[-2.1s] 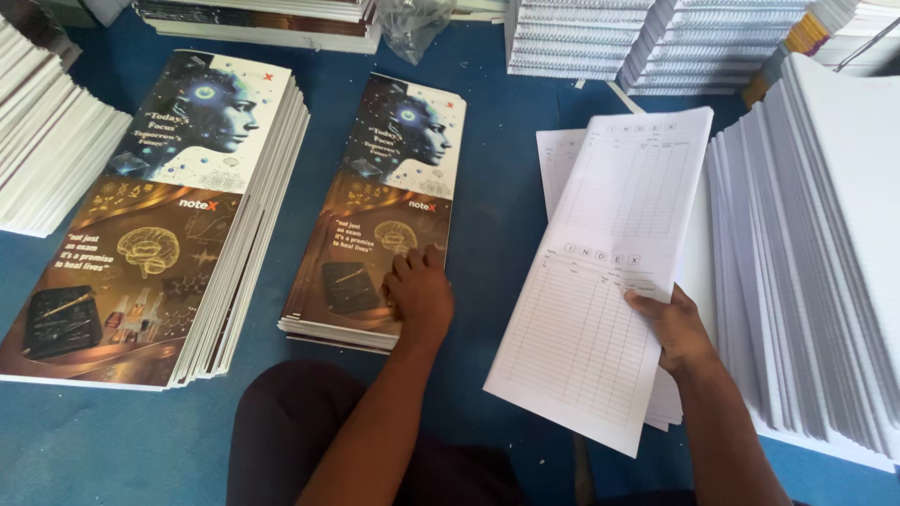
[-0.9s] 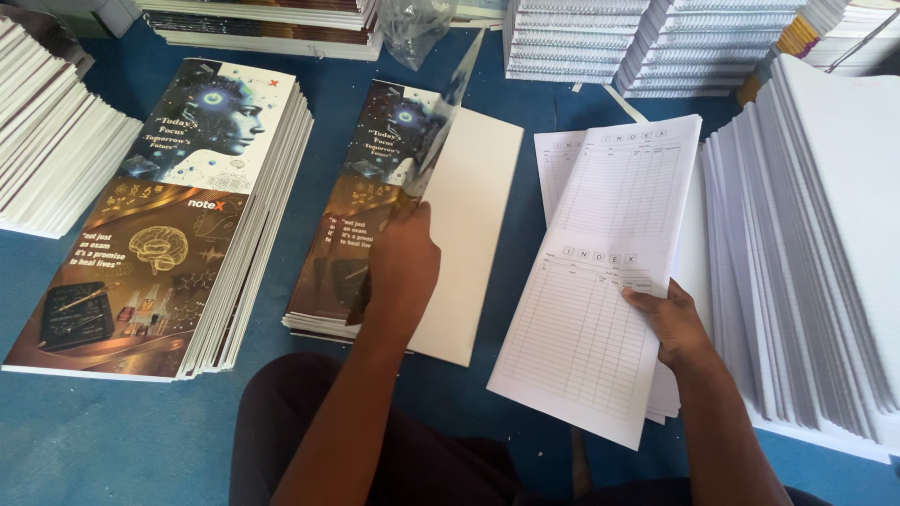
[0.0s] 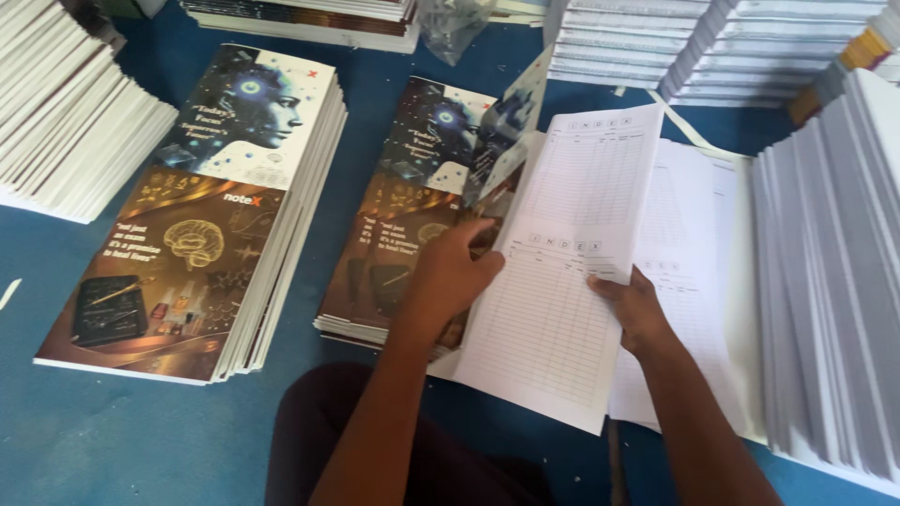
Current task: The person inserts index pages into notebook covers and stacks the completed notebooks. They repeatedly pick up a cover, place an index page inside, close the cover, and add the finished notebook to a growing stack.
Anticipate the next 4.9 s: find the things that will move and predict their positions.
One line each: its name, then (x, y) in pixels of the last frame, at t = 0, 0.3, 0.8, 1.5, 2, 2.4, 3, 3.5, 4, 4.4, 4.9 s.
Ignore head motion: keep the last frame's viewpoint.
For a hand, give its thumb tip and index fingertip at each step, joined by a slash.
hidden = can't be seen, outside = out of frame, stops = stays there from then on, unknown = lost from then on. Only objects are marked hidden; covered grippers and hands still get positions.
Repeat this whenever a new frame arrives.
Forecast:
printed noteX notebook cover: (481, 225) (488, 219) (493, 224) (526, 193) (537, 188) (542, 191) (545, 189) (545, 190) (550, 195) (555, 202) (567, 220)
folded page bundle with index sheet: (565, 260) (543, 261) (540, 234) (575, 204) hidden hidden hidden hidden hidden hidden hidden
left hand: (499, 260)/(486, 221) (509, 285)/(507, 239) (432, 224)/(410, 210) (445, 210)/(443, 180) (452, 209)/(452, 177) (456, 211)/(455, 178) (459, 211)/(457, 179) (461, 212)/(460, 180) (474, 217)/(467, 183) (484, 225)/(473, 188) (498, 233)/(489, 199)
right hand: (589, 279)/(593, 263) (547, 265)/(551, 251) (549, 250)/(545, 233) (589, 240)/(583, 207) (597, 243)/(592, 223) (596, 244)/(592, 227) (598, 251)/(595, 239) (587, 263)/(587, 247) (584, 275)/(586, 254) (597, 264)/(593, 253) (614, 274)/(622, 245)

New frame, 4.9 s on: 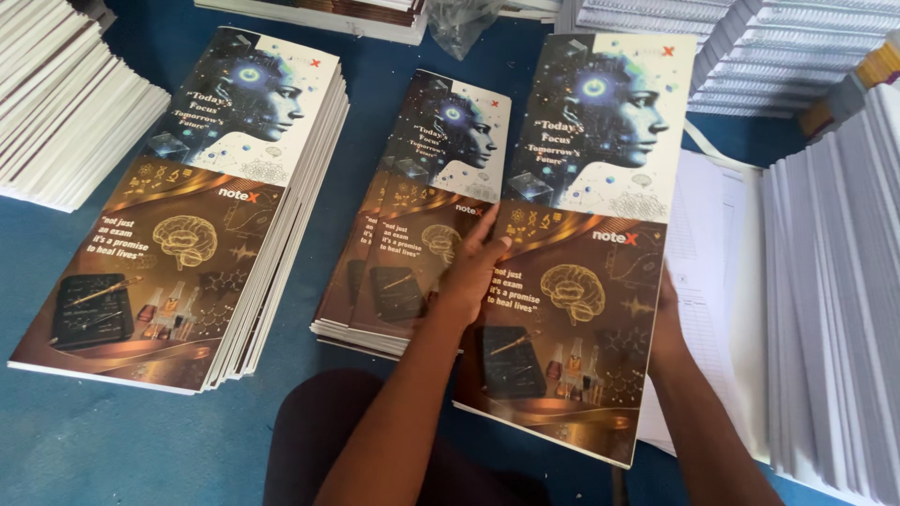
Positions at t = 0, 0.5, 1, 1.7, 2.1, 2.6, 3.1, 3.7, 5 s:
printed noteX notebook cover: (579, 228) (584, 258) (585, 286) (571, 258) (462, 168) (262, 149) (222, 187) (221, 186) (209, 178)
left hand: (510, 240)/(501, 204) (526, 258)/(519, 226) (532, 315)/(520, 285) (508, 264)/(511, 249) (373, 181)/(372, 161) (136, 181)/(151, 154) (110, 223)/(108, 200) (123, 224)/(116, 225) (75, 304)/(108, 297)
right hand: (624, 284)/(633, 254) (624, 297)/(631, 278) (626, 310)/(626, 314) (631, 287)/(619, 273) (518, 211)/(509, 187) (314, 194)/(312, 181) (264, 226)/(260, 217) (259, 228)/(275, 218) (250, 222)/(263, 242)

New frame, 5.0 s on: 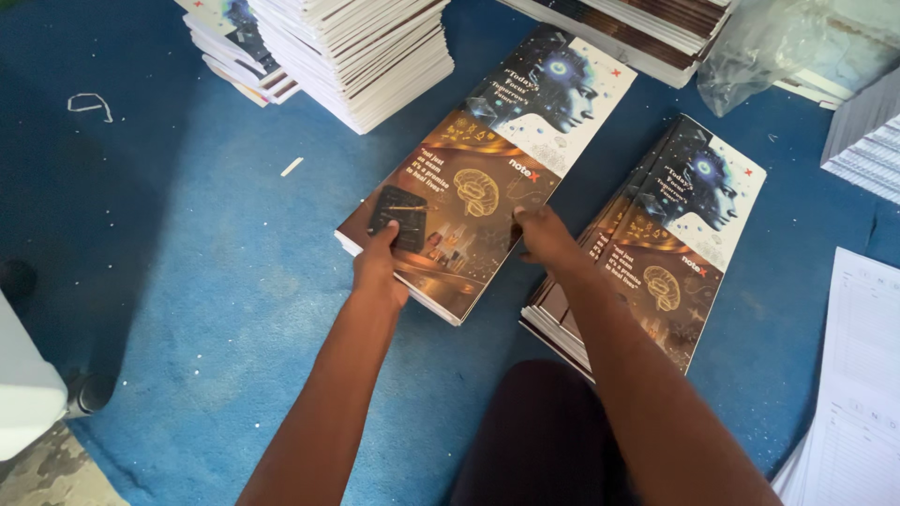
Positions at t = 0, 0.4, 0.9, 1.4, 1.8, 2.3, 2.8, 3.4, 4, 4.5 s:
folded white index sheet: (872, 408) (872, 408) (872, 408) (872, 408) (872, 408) (872, 408) (872, 408) (872, 408) (896, 439) outside
left hand: (394, 224)/(404, 226) (395, 221)/(404, 221) (365, 193)/(283, 191) (629, 227)/(571, 172) (791, 358)/(751, 294) (836, 486)/(844, 438) outside outside stops
right hand: (516, 207)/(511, 226) (515, 203)/(523, 210) (610, 214)/(605, 220) (733, 281)/(723, 280) (835, 431)/(879, 416) outside outside outside outside outside

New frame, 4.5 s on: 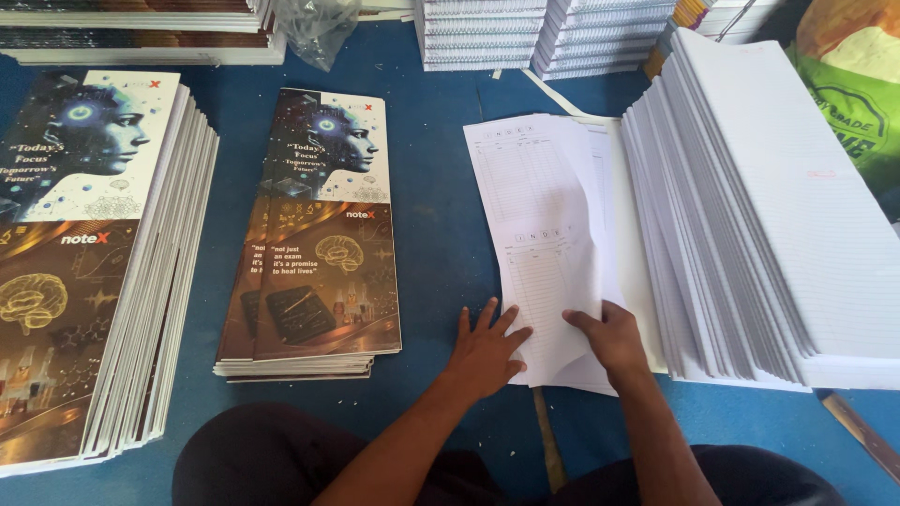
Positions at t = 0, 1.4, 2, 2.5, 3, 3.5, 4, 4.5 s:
folded white index sheet: (541, 243) (482, 257) (489, 259) stops
folded bundle of ruled pages: (802, 187) (802, 187) (802, 187) (856, 191) (889, 205) (868, 208) (808, 219) (782, 225)
left hand: (523, 368)/(528, 331) (388, 297)/(373, 271) (427, 280)/(405, 246) (489, 309)/(482, 286) (655, 277)/(656, 290) (730, 278)/(723, 273) (655, 295)/(653, 281) (623, 313)/(615, 295)
right hand: (568, 314)/(576, 318) (507, 338)/(524, 307) (727, 248)/(761, 214) (775, 259)/(790, 243) (706, 248)/(731, 239) (773, 238)/(834, 254) (756, 242)/(783, 267) (750, 223)/(747, 202)

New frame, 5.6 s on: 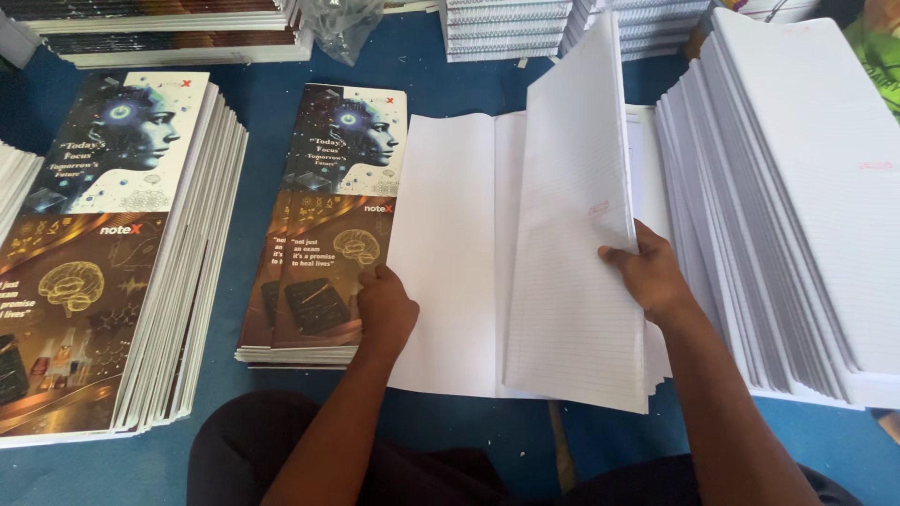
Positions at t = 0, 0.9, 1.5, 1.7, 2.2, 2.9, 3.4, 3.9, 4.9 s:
folded white index sheet: (492, 256) (493, 266) (532, 257) (527, 250) (508, 239) (504, 234) (504, 233) (504, 234) (496, 242)
folded bundle of ruled pages: (577, 232) (557, 243) (536, 257) (530, 250) (508, 238) (502, 233) (501, 233) (501, 233) (493, 241)
left hand: (409, 303)/(383, 279) (484, 279)/(494, 255) (483, 285)/(463, 251) (460, 260)/(444, 242) (438, 235)/(430, 210) (436, 232)/(429, 206) (435, 232)/(428, 206) (436, 232)/(429, 205) (441, 228)/(452, 229)
right hand: (605, 250)/(614, 223) (582, 261)/(588, 240) (568, 269)/(572, 253) (564, 266)/(568, 246) (544, 260)/(540, 239) (546, 256)/(539, 242) (542, 259)/(538, 244) (542, 259)/(538, 244) (540, 268)/(535, 259)

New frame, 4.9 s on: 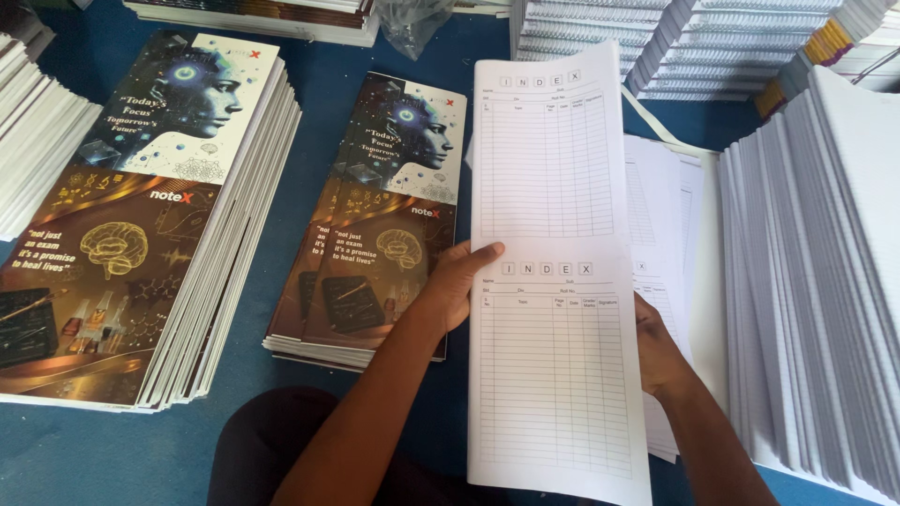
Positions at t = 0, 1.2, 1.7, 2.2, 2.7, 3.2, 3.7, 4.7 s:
folded white index sheet: (551, 267) (597, 266) (636, 242) (597, 307) (601, 298) (626, 277) (620, 286) (632, 284)
folded bundle of ruled pages: (553, 267) (598, 266) (638, 242) (598, 307) (603, 298) (628, 277) (623, 287) (635, 284)
printed noteX notebook cover: (394, 207) (394, 207) (394, 207) (394, 207) (394, 207) (394, 207) (392, 206) (416, 197)
left hand: (500, 244)/(507, 246) (538, 253)/(548, 246) (542, 284)/(546, 286) (527, 329)/(526, 331) (542, 324)/(540, 331) (468, 278)/(429, 237) (455, 277)/(447, 248) (464, 279)/(451, 224)
right hand: (596, 302)/(587, 290) (712, 262)/(643, 253) (671, 254)/(691, 212) (631, 303)/(639, 305) (628, 310)/(638, 310) (657, 298)/(667, 284) (654, 306)/(664, 292) (668, 304)/(674, 289)

